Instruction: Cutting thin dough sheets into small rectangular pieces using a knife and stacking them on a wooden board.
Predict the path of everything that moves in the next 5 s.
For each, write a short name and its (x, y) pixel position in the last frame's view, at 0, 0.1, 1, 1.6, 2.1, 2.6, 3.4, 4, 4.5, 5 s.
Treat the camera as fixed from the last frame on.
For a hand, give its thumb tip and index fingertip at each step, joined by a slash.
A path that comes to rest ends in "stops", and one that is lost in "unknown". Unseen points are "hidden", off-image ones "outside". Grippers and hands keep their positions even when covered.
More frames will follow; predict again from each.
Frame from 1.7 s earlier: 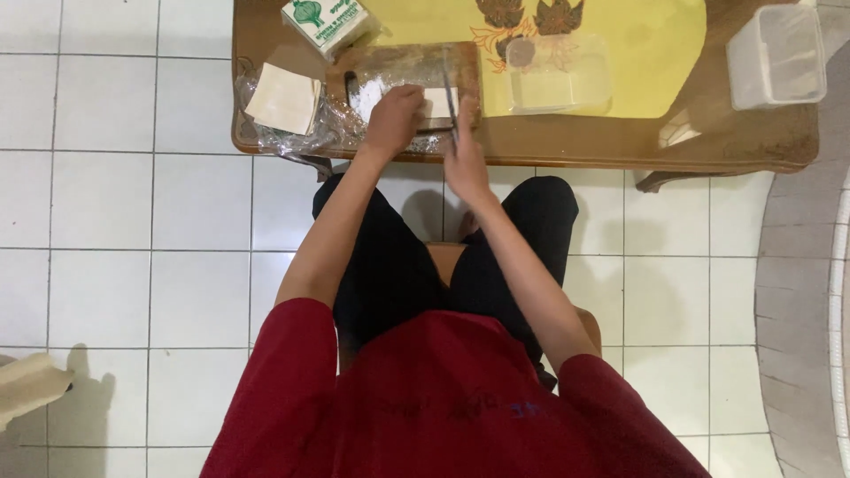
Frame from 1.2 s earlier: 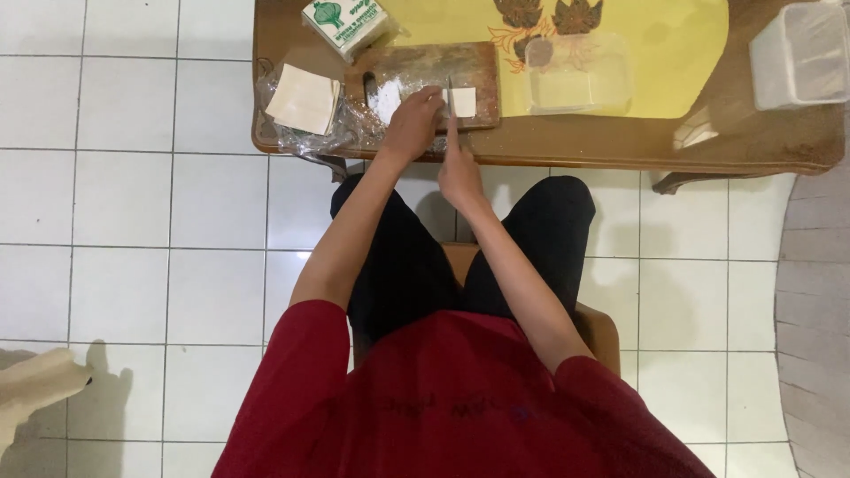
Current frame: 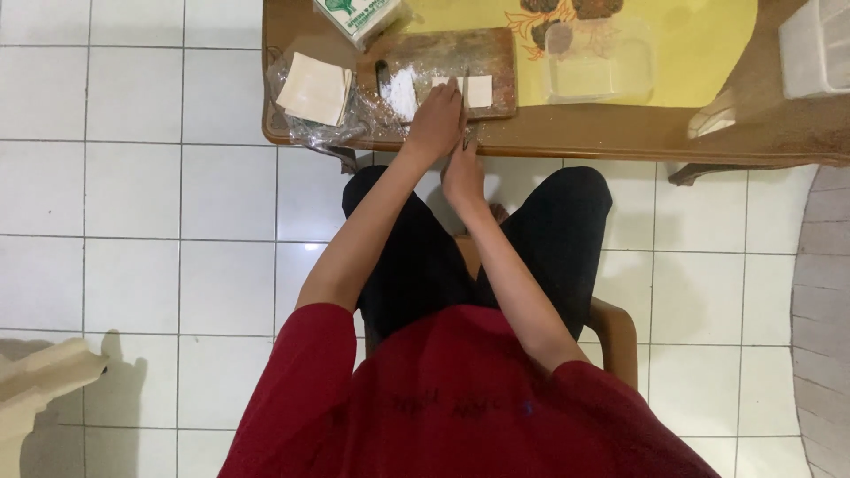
left hand: (461, 117)/(459, 92) (453, 117)/(457, 95) (449, 114)/(458, 90) (451, 109)/(454, 94) (459, 101)/(454, 112) (447, 107)/(449, 109) stops
right hand: (457, 162)/(454, 123) (457, 167)/(463, 117) (455, 159)/(468, 104) (459, 162)/(468, 114) (459, 151)/(469, 101) (457, 155)/(467, 116) (458, 165)/(466, 114) (453, 139)/(467, 97) (457, 156)/(462, 105) (455, 151)/(465, 103)

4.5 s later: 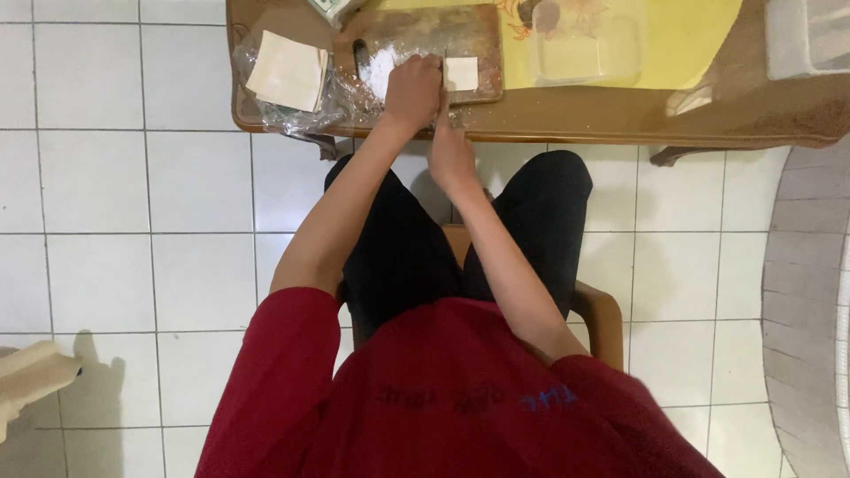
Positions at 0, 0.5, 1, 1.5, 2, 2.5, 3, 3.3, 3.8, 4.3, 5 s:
kitchen knife: (445, 88) (443, 87) (447, 89) (448, 94) (448, 94) (450, 90) (448, 83) (448, 98) (457, 92) (534, 94) (545, 101)
left hand: (432, 82)/(431, 93) (435, 85)/(430, 90) (440, 87)/(432, 76) (426, 85)/(432, 84) (425, 89)/(433, 81) (430, 88)/(435, 77) (431, 84)/(429, 89) (428, 83)/(436, 76) (430, 82)/(434, 78) (470, 87)/(452, 56) (460, 105)/(452, 112)
right hand: (443, 142)/(447, 89) (441, 138)/(451, 86) (444, 136)/(451, 88) (446, 149)/(454, 97) (443, 156)/(453, 102) (442, 141)/(454, 90) (442, 134)/(454, 86) (438, 155)/(454, 105) (449, 130)/(466, 91) (516, 134)/(542, 99) (527, 140)/(556, 103)

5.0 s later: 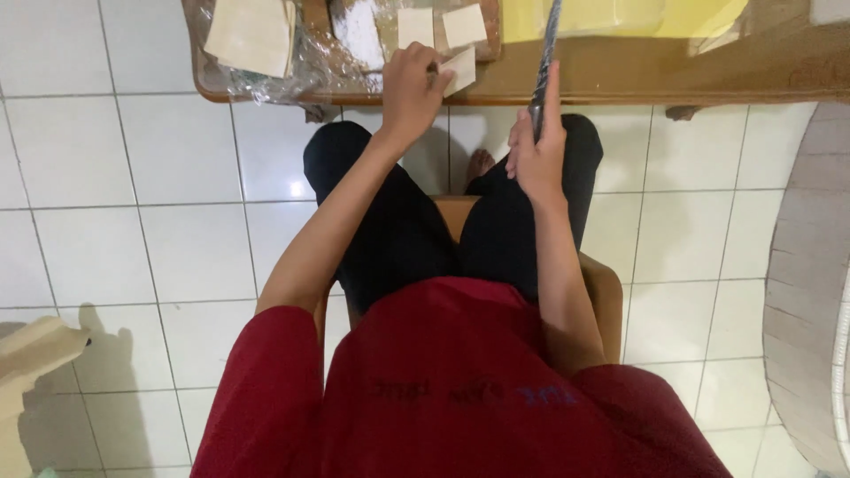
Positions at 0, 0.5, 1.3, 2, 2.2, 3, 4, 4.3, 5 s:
kitchen knife: (546, 64) (569, 65) (635, 74) (614, 72) (618, 76) (622, 75) (630, 83) (597, 51) (583, 28)
small stack of cut dough pieces: (464, 27) (464, 27) (483, 34) (428, 19) (429, 26) (431, 33) (443, 23) (447, 13) (516, 39)
left hand: (449, 66)/(441, 75) (461, 27)/(449, 2) (442, 24)/outside (432, 54)/outside (433, 55)/outside (427, 49)/(440, 31) (451, 35)/outside (457, 7)/outside (506, 14)/(508, 4)
right hand: (524, 110)/(558, 65) (545, 118)/(580, 73) (602, 122)/(647, 80) (583, 121)/(623, 78) (586, 123)/(629, 82) (588, 125)/(632, 82) (596, 130)/(642, 87) (556, 101)/(615, 53) (511, 57)/(632, 5)

